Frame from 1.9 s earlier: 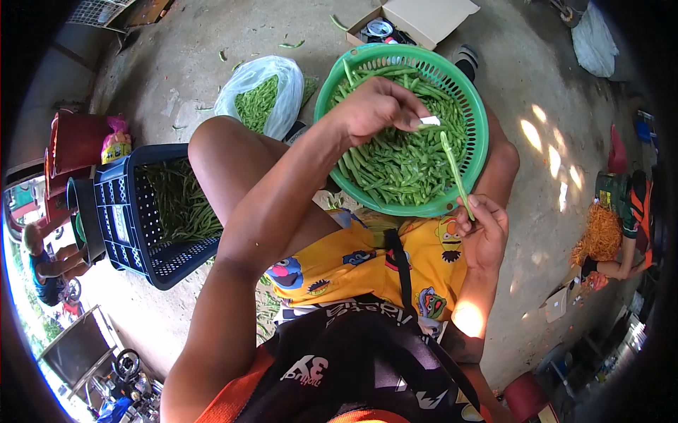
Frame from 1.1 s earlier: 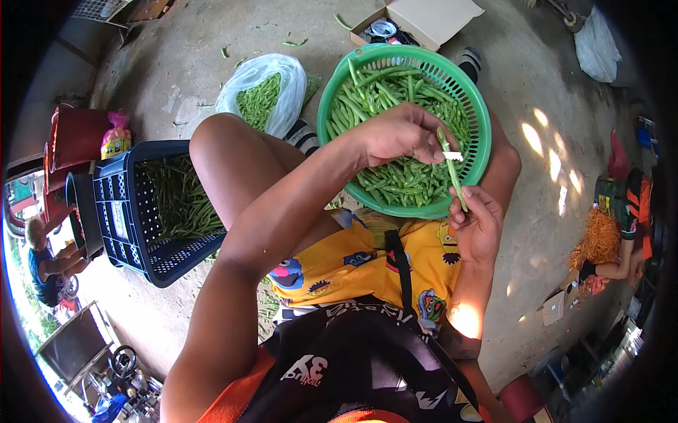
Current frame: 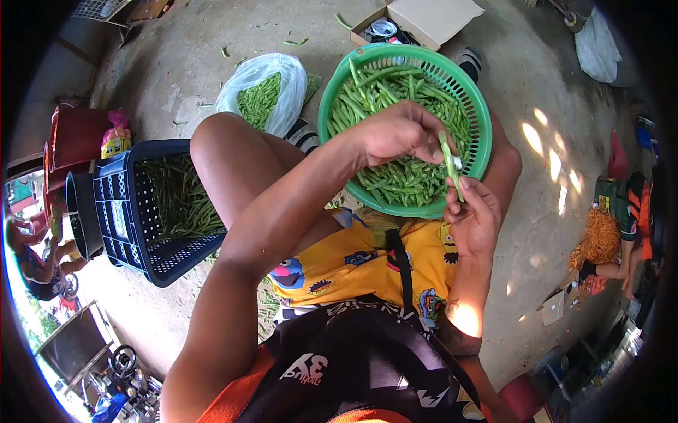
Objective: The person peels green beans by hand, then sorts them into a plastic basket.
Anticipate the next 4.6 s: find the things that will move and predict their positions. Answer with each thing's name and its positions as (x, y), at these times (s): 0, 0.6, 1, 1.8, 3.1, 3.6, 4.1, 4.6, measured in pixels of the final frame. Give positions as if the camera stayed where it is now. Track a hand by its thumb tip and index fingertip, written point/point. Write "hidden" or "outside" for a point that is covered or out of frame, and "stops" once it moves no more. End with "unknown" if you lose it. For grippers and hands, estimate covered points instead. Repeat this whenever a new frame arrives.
small razor blade: (456, 162) (457, 161) (434, 128) (455, 137) (451, 169) (448, 157) (445, 145) (442, 133)
green bean: (451, 168) (451, 160) (449, 159) (457, 153) (446, 161) hidden hidden hidden
left hand: (437, 159)/(451, 146) (438, 159)/(450, 150) (419, 130)/(433, 120) (445, 149)/(451, 137) (434, 165)/(449, 157) (387, 109)/(393, 107) (376, 94)/(383, 89) (433, 136)/(437, 124)
right hand: (467, 179)/(453, 179) (461, 181)/(449, 180) (464, 182)/(452, 183) (467, 169)/(454, 168) (457, 172)/(447, 173) (451, 115)/(452, 108) (436, 110)/(439, 112) (463, 173)/(453, 170)

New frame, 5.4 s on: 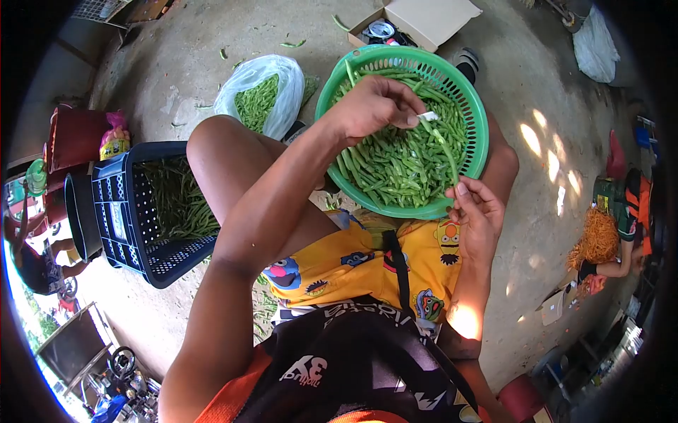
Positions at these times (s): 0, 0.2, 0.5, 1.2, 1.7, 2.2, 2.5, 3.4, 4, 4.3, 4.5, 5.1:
small razor blade: (427, 117) (446, 151) (441, 139) (444, 154) (440, 150) (443, 159) (443, 166) hidden hidden hidden hidden hidden
left hand: (414, 124)/(424, 113) (432, 155)/(444, 144) (427, 145)/(437, 135) (426, 161)/(438, 149) (430, 153)/(438, 143) (426, 161)/(438, 153) (427, 162)/(439, 153) (381, 113)/(391, 106) (389, 77)/(389, 67) (398, 77)/(398, 73) (395, 76)/(396, 71) (388, 68)/(389, 65)
right hand: (459, 184)/(456, 178) (454, 181)/(450, 174) (452, 178)/(448, 170) (449, 174)/(445, 166) (444, 174)/(437, 172) (445, 175)/(438, 174) (444, 172)/(438, 171) (495, 259)/(504, 248) (441, 311)/(442, 297) (427, 328)/(441, 312) (419, 302)/(436, 280) (299, 332)/(281, 325)

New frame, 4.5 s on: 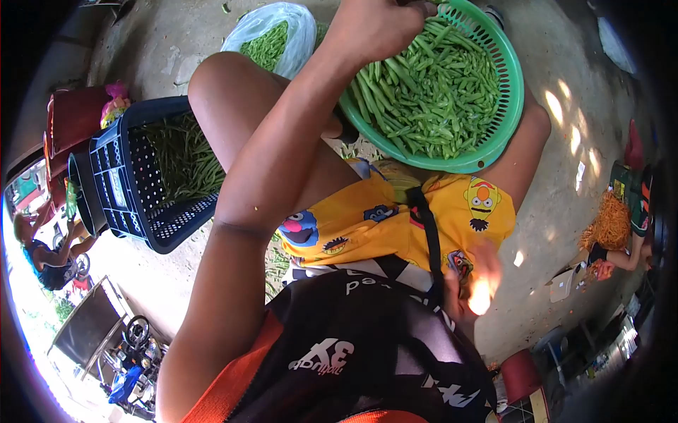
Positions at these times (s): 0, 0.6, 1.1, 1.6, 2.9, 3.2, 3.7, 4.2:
small razor blade: hidden hidden hidden hidden outside outside (449, 13) (463, 46)
left hand: (432, 6)/(432, 2) outside (424, 6)/(423, 3) outside outside outside (385, 12)/(389, 3) (451, 54)/(456, 41)
right hand: (448, 267)/(470, 243) (314, 299)/(294, 290) (308, 305)/(316, 298) (310, 298)/(307, 286) (478, 285)/(493, 270) (536, 169)/(539, 159) (444, 57)/(449, 57) (510, 145)/(510, 136)

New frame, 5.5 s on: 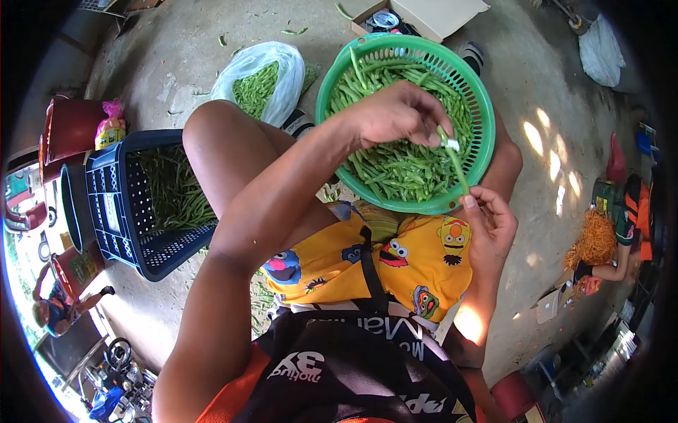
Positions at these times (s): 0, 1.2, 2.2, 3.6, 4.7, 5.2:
small razor blade: (450, 144) (452, 149) (444, 139) hidden hidden (425, 89)
left hand: (435, 143)/(447, 135) (439, 150)/(450, 140) (433, 141)/(445, 134) (404, 90)/(416, 83) (373, 49)/(381, 40) (409, 96)/(417, 80)
right hand: (468, 200)/(469, 191) (456, 184)/(454, 177) (454, 170)/(452, 163) (498, 255)/(488, 240) (440, 106)/(439, 99) (482, 145)/(474, 143)

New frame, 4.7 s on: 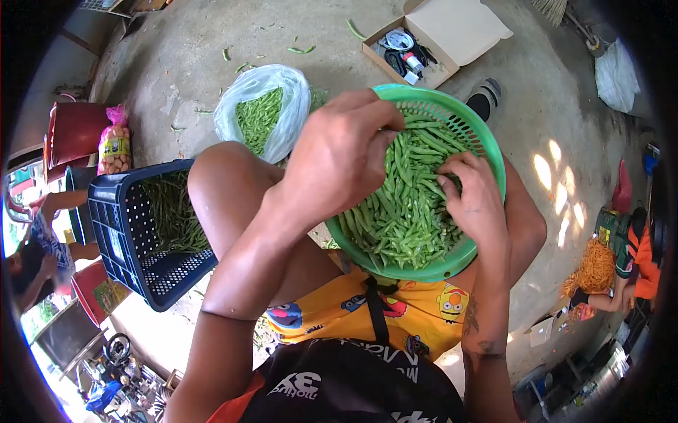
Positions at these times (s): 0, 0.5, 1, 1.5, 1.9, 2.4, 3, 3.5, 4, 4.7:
small razor blade: hidden (435, 184) (449, 230) (453, 231) (457, 228) (444, 211) (457, 242) (452, 233) (445, 219) (448, 230)
green bean: hidden (462, 202) (454, 246) (457, 246) (453, 235) (457, 241) (453, 242) (450, 241) stops
left hand: (382, 134)/(393, 124) (417, 192)/(428, 172) (437, 238)/(448, 224) (436, 236)/(449, 227) (435, 234)/(456, 219) (428, 219)/(444, 204) (435, 241)/(453, 227) (434, 239)/(448, 225) (423, 224)/(443, 210) (428, 228)/(445, 219)
right hand: (450, 179)/(450, 172) (485, 234)/(478, 226) (469, 279)/(466, 266) (470, 274)/(468, 263) (468, 271)/(466, 259) (470, 272)/(468, 260) (463, 265)/(462, 252) (463, 261)/(456, 249) (462, 267)/(456, 263) (460, 264)/(453, 259)

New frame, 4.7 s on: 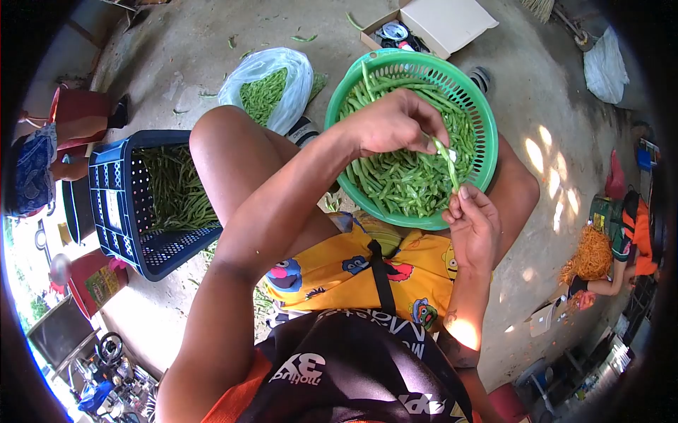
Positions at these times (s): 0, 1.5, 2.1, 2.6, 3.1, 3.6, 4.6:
green bean: hidden hidden (461, 155) (463, 170) (456, 162) (456, 162) hidden
left hand: (432, 153)/(446, 145) (385, 108)/(394, 103) (438, 155)/(448, 143) (445, 161)/(462, 147) (443, 155)/(454, 151) (447, 159)/(457, 152) (395, 136)/(404, 132)
right hand: (465, 190)/(458, 188) (444, 134)/(446, 129) (475, 180)/(473, 176) (470, 182)/(467, 180) (462, 176)/(458, 176) (459, 175)/(454, 174) (459, 150)/(464, 139)

